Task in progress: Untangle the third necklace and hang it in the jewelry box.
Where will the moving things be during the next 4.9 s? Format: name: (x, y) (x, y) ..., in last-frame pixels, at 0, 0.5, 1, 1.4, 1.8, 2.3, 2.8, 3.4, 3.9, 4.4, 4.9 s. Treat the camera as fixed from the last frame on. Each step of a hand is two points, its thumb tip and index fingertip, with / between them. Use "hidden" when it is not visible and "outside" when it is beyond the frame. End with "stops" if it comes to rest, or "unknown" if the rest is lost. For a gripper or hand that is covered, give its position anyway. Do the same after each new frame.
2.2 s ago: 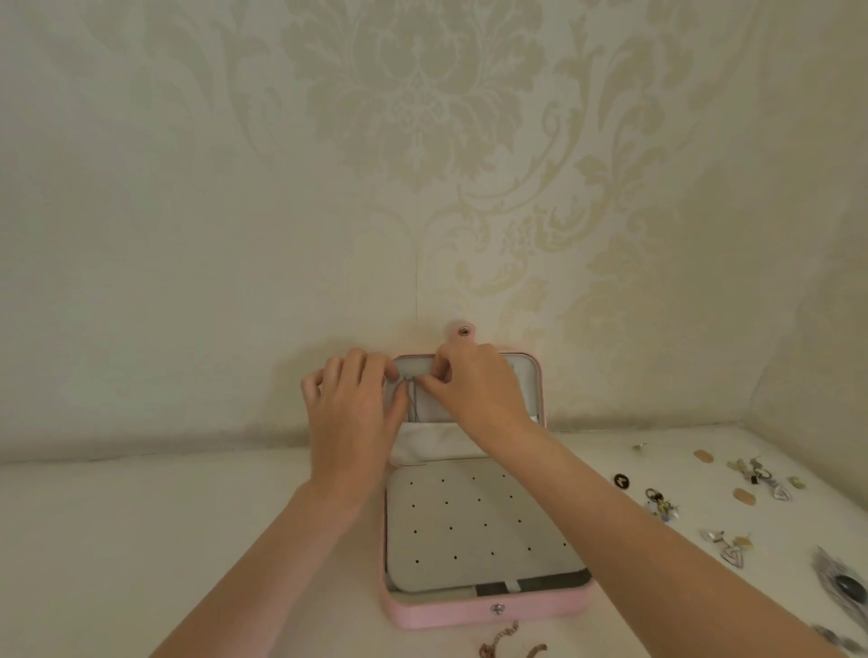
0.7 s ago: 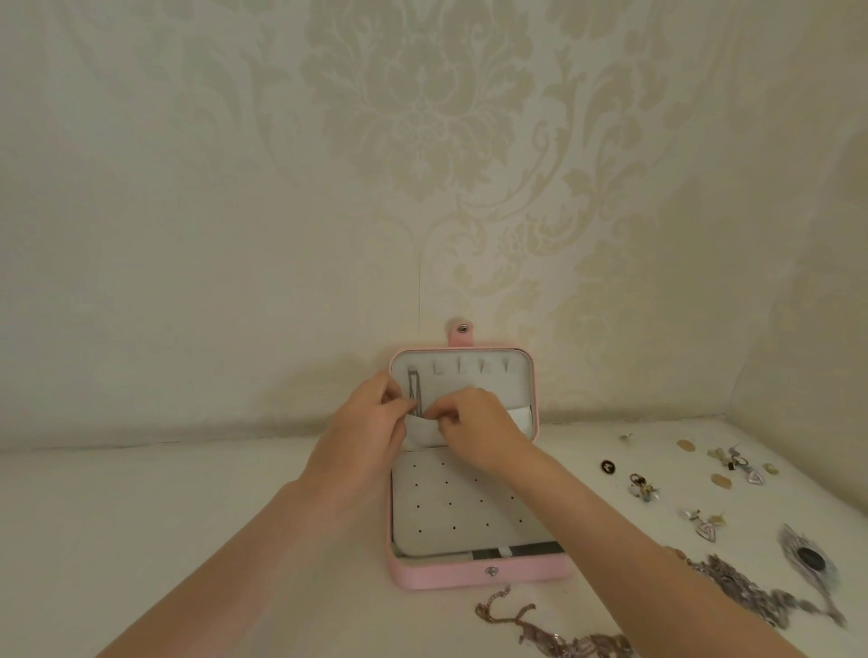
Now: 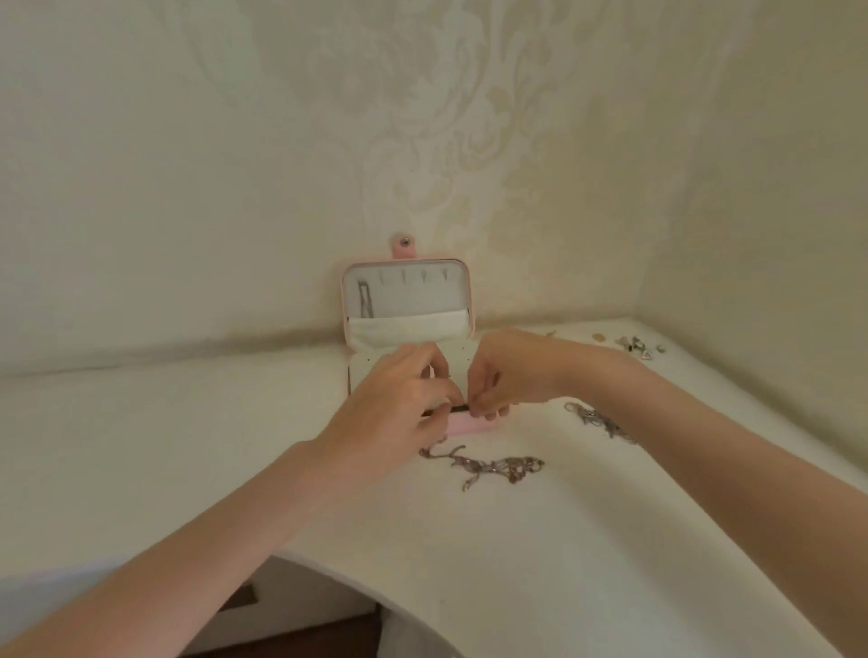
thin rose-gold pendant necklace: (464, 461) (485, 465) (485, 438) (466, 394) (466, 368) (450, 325) (479, 322) (479, 345) (472, 343) (469, 349) (466, 351)
rose-gold chain necklace: (510, 468) (516, 473) (509, 462) (514, 447) stops
left hand: (447, 408)/(460, 405) (479, 448)/(483, 448) (467, 375)/(477, 386) (470, 307)/(476, 314) (485, 252)/(487, 258) (436, 191)/(427, 192) (468, 283)/(476, 278) (474, 305)/(481, 306) (474, 312)/(478, 317) (478, 309)/(480, 316) (476, 318)/(480, 328)
right hand: (472, 409)/(472, 418) (513, 463)/(513, 468) (544, 411)/(548, 416) (562, 433)/(564, 435) (470, 395)/(455, 396) (491, 324)/(488, 331) (481, 302)/(475, 315) (488, 322)/(478, 326) (492, 317)/(485, 314) (480, 315)/(481, 321) (480, 324)/(480, 333)

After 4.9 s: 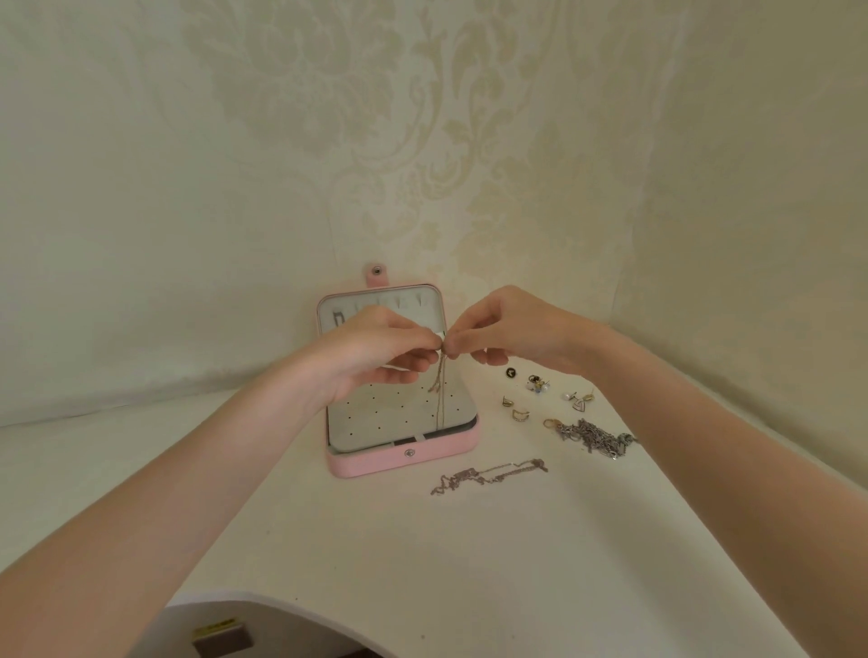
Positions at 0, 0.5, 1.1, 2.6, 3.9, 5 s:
left hand: (445, 344)/(450, 354) (453, 363)/(455, 375) (454, 360)/(449, 360) (453, 362)/(451, 345) (461, 342)/(461, 340) (453, 359)/(454, 363)
right hand: (449, 350)/(449, 359) (451, 370)/(457, 377) (463, 362)/(463, 367) (458, 360)/(459, 362) (457, 347)/(459, 346) (459, 362)/(450, 338)

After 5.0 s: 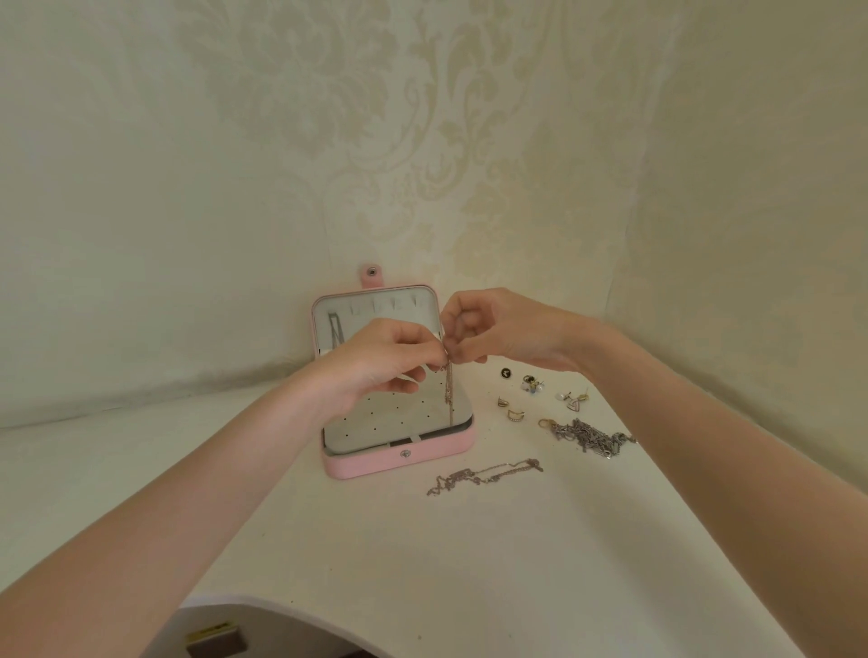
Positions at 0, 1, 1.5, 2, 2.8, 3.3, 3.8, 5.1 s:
left hand: (449, 359)/(450, 364) (451, 349)/(455, 362) (434, 331)/(437, 336) (445, 363)/(456, 362) (457, 357)/(452, 357) (453, 360)/(446, 342) (452, 356)/(445, 347) (452, 342)/(449, 344)
right hand: (454, 363)/(445, 339) (464, 356)/(450, 350) (448, 347)/(447, 352) (453, 363)/(457, 364) (461, 365)/(457, 357) (458, 373)/(448, 351) (453, 368)/(452, 337) (454, 348)/(454, 321)

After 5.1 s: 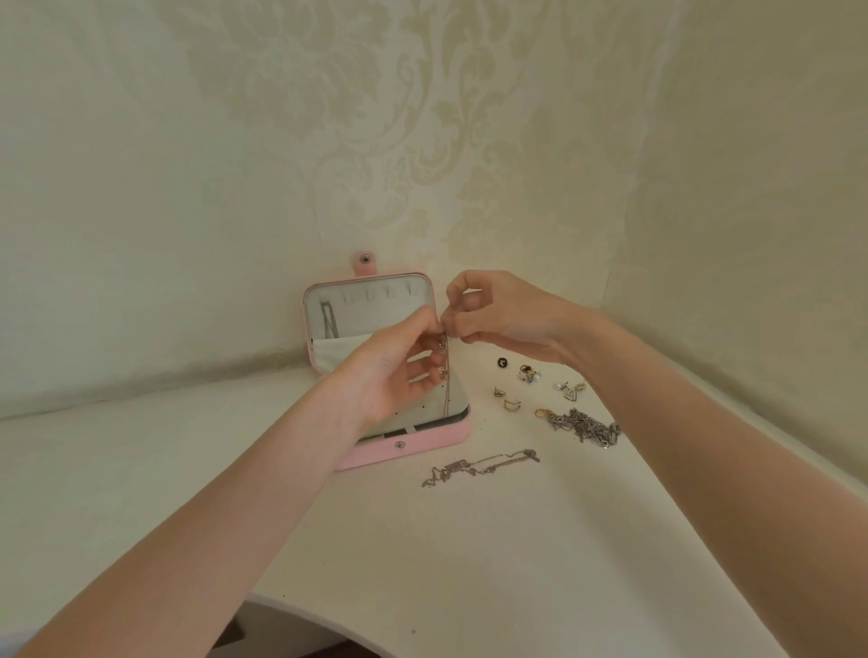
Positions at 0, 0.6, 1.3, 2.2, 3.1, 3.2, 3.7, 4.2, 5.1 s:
thin rose-gold pendant necklace: (445, 364) (450, 367) (457, 379) (464, 371) (467, 369) (461, 373) (450, 372) (456, 363) (480, 403)
left hand: (447, 332)/(444, 333) (453, 332)/(453, 338) (458, 359)/(459, 373) (461, 352)/(456, 344) (457, 345)/(456, 342) (444, 340)/(447, 338) (456, 327)/(459, 328) (445, 323)/(450, 323) (480, 355)/(486, 369)
right hand: (449, 338)/(449, 309) (453, 339)/(450, 309) (465, 361)/(458, 336) (468, 357)/(462, 336) (476, 353)/(474, 356) (469, 360)/(478, 360) (451, 356)/(447, 356) (461, 351)/(468, 356) (493, 377)/(505, 380)

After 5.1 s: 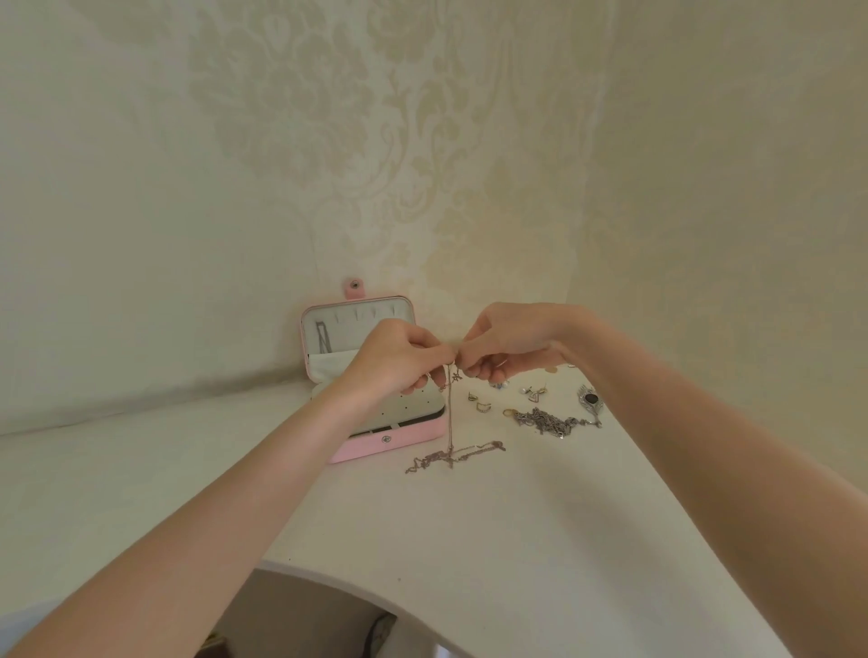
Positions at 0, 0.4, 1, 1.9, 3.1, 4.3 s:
thin rose-gold pendant necklace: (450, 393) (464, 421) (474, 410) (464, 425) (454, 396) (451, 370)
left hand: (450, 355)/(454, 366) (461, 384)/(461, 395) (457, 374)/(456, 381) (467, 392)/(463, 394) (440, 371)/(440, 373) (417, 353)/(414, 356)
right hand: (461, 374)/(469, 374) (481, 399)/(488, 394) (482, 395)/(491, 386) (473, 403)/(489, 391) (467, 377)/(477, 372) (482, 350)/(480, 339)

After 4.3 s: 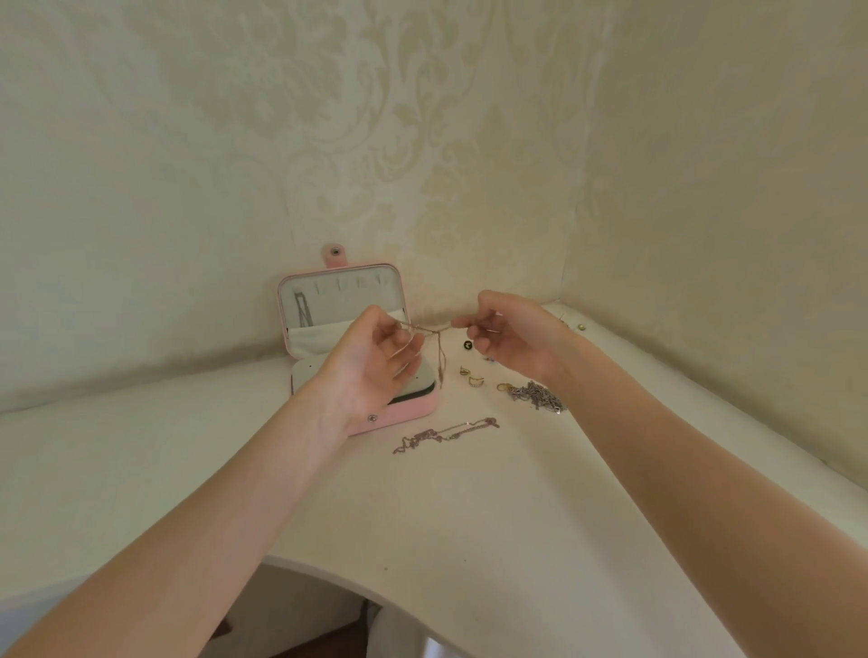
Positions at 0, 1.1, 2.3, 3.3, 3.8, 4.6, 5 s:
thin rose-gold pendant necklace: (439, 343) (437, 342) (436, 338) (446, 353) (445, 290) (376, 355) (445, 345)
left hand: (403, 325)/(399, 329) (413, 275)/(409, 281) (371, 328)/(384, 301) (385, 315)/(403, 297) (362, 321)/(375, 307) (376, 278)/(388, 266) (366, 306)/(379, 304)
right hand: (473, 321)/(471, 309) (437, 338)/(430, 338) (461, 341)/(462, 340) (449, 307)/(436, 320) (491, 250)/(481, 254) (374, 316)/(360, 310) (384, 294)/(382, 303)

